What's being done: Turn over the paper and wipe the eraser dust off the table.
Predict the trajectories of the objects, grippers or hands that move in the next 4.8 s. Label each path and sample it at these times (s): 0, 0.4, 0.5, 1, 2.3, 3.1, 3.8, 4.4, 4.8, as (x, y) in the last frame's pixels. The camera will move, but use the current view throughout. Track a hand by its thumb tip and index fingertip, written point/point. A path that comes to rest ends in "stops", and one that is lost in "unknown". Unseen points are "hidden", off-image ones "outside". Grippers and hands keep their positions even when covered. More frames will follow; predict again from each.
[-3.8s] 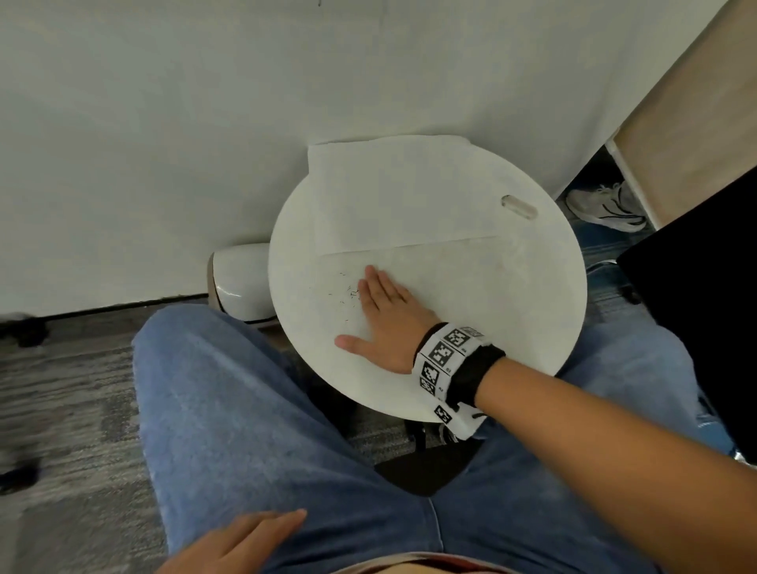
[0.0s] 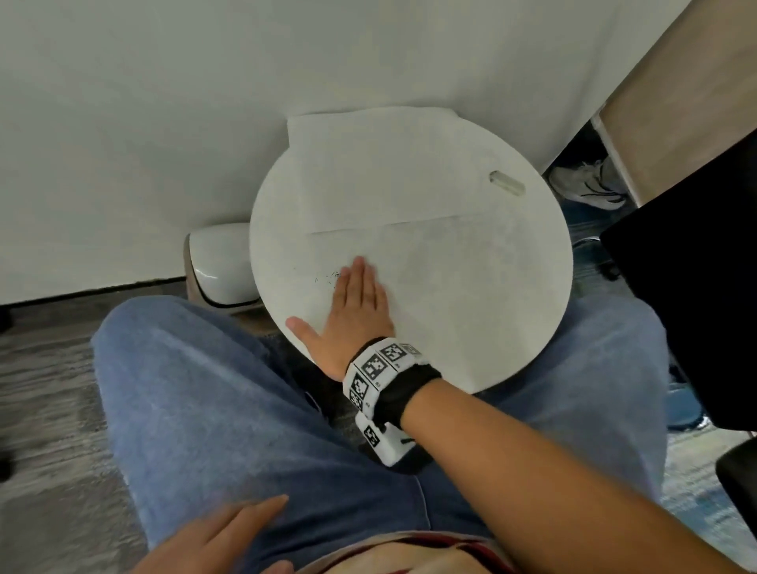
small trash bin with white swing lid: (221, 267) (221, 267) (221, 267) (221, 267) (235, 262) (213, 284) (234, 309) (226, 323) (228, 323)
pile of dark eraser dust: (335, 277) (338, 280) (338, 280) (338, 280) (338, 280) (338, 280) (295, 280) (276, 284) (262, 286)
right hand: (299, 317)/(357, 268) (352, 393)/(327, 329) (364, 384)/(326, 331) (336, 346)/(311, 286) (397, 340)/(436, 290) (338, 316)/(380, 251) (272, 319)/(308, 259) (252, 331)/(254, 276) (244, 321)/(277, 267)

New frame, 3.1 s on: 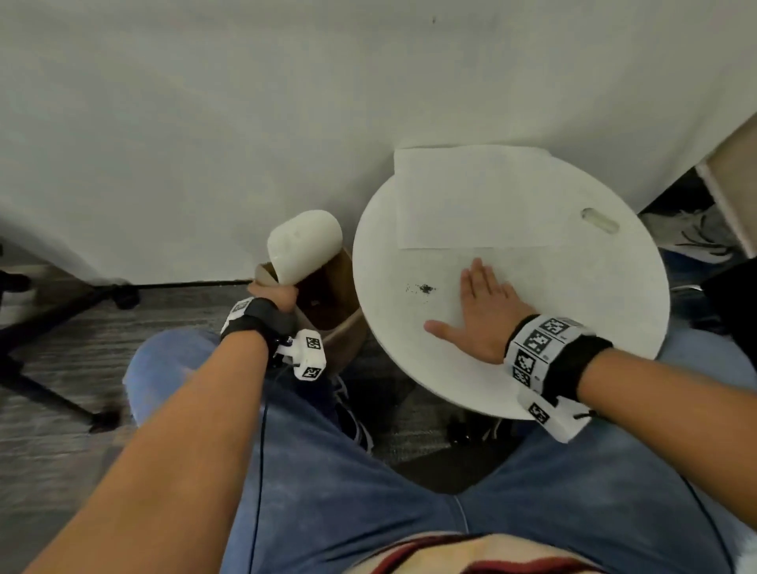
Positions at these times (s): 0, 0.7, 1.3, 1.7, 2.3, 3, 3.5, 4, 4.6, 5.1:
small trash bin with white swing lid: (313, 284) (329, 307) (322, 318) (325, 317) (331, 316) (330, 317) (331, 316) (323, 313) (325, 321) (327, 320)
pile of dark eraser dust: (425, 289) (388, 287) (373, 288) (361, 288) hidden hidden hidden hidden hidden hidden
left hand: (293, 289)/(256, 287) (341, 323)/(316, 334) (344, 325)/(321, 341) (349, 314)/(321, 336) (350, 326)/(311, 348) (355, 327)/(316, 344) (353, 325)/(311, 344) (340, 326)/(312, 346) (340, 319)/(302, 346) (350, 328)/(300, 344)
right hand: (428, 322)/(469, 270) (366, 317)/(401, 270) (350, 324)/(355, 279) (345, 315)/(375, 274) (374, 318)/(406, 272) (418, 329)/(460, 284) (395, 313)/(430, 273) (338, 326)/(350, 283) (325, 301)/(356, 257) (388, 263)/(409, 229)

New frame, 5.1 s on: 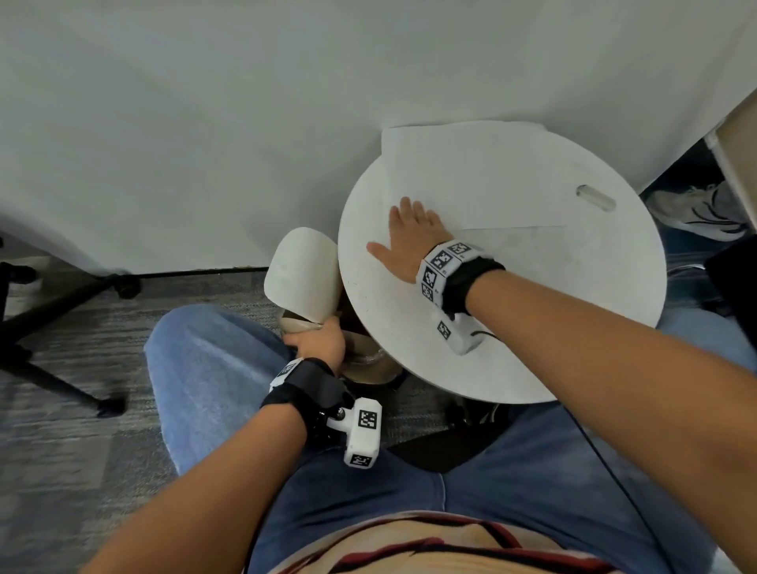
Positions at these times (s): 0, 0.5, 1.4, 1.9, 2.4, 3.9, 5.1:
left hand: (337, 314)/(290, 330) (336, 315)/(289, 333) (338, 311)/(296, 329) (335, 310)/(292, 328) (341, 315)/(297, 338) (348, 331)/(320, 351) (338, 324)/(352, 329)
right hand: (372, 247)/(396, 210) (352, 239)/(376, 199) (340, 244)/(376, 208) (336, 268)/(371, 227) (370, 292)/(370, 248) (420, 308)/(457, 261) (337, 309)/(365, 270)

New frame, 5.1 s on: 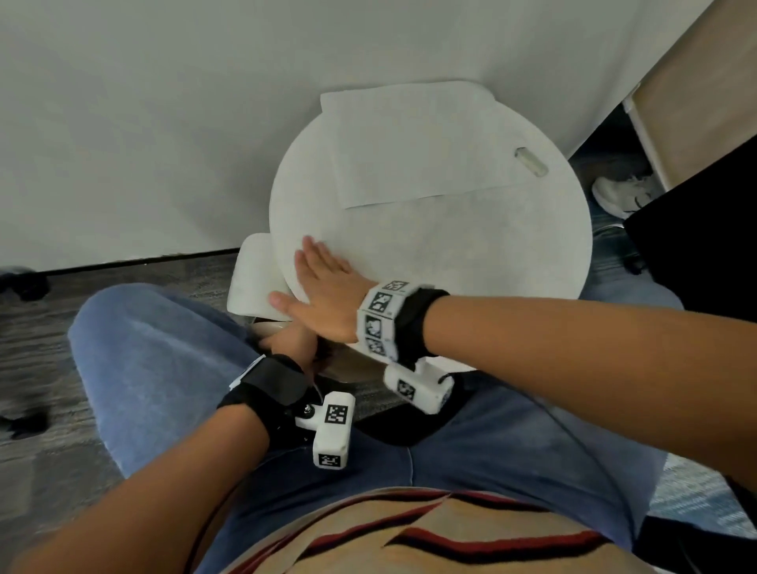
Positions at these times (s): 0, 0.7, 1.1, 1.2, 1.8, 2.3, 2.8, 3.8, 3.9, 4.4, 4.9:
small trash bin with white swing lid: (263, 296) (275, 302) (274, 302) (268, 297) (282, 311) (287, 314) (280, 318) (268, 312) (266, 309) (255, 278) (258, 254)
left hand: (283, 309)/(300, 312) (322, 316)/(310, 326) (317, 313)/(312, 313) (326, 301)/(293, 304) (316, 315)/(311, 326) (318, 320)/(307, 333) (308, 322)/(281, 342) (310, 321)/(292, 335) (303, 319)/(290, 332) (263, 278)/(221, 304) (241, 270)/(224, 258)
right hand: (276, 295)/(306, 250) (371, 282)/(402, 237) (350, 328)/(406, 284) (293, 315)/(350, 274) (401, 339)/(437, 281) (394, 331)/(414, 273) (378, 328)/(377, 267) (299, 328)/(297, 276) (290, 318)/(287, 269) (307, 279)/(298, 239) (362, 297)/(354, 237)

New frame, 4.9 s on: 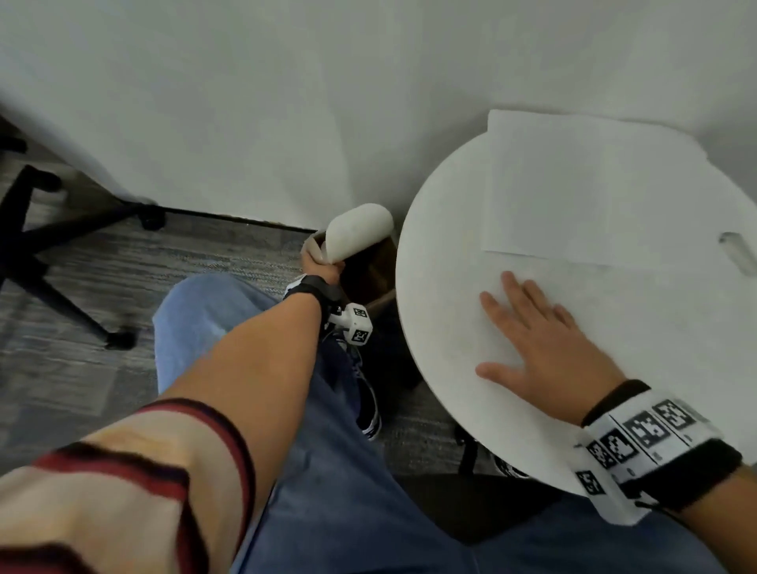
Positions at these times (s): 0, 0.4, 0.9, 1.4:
small trash bin with white swing lid: (358, 254) (355, 243) (359, 245) (372, 319)
left hand: (339, 269)/(325, 250) (352, 243)/(321, 244) (340, 229)/(307, 228) (446, 253)/(437, 219)
right hand: (477, 362)/(486, 288) (479, 366)/(488, 292) (478, 366)/(487, 293) (523, 330)/(520, 282)

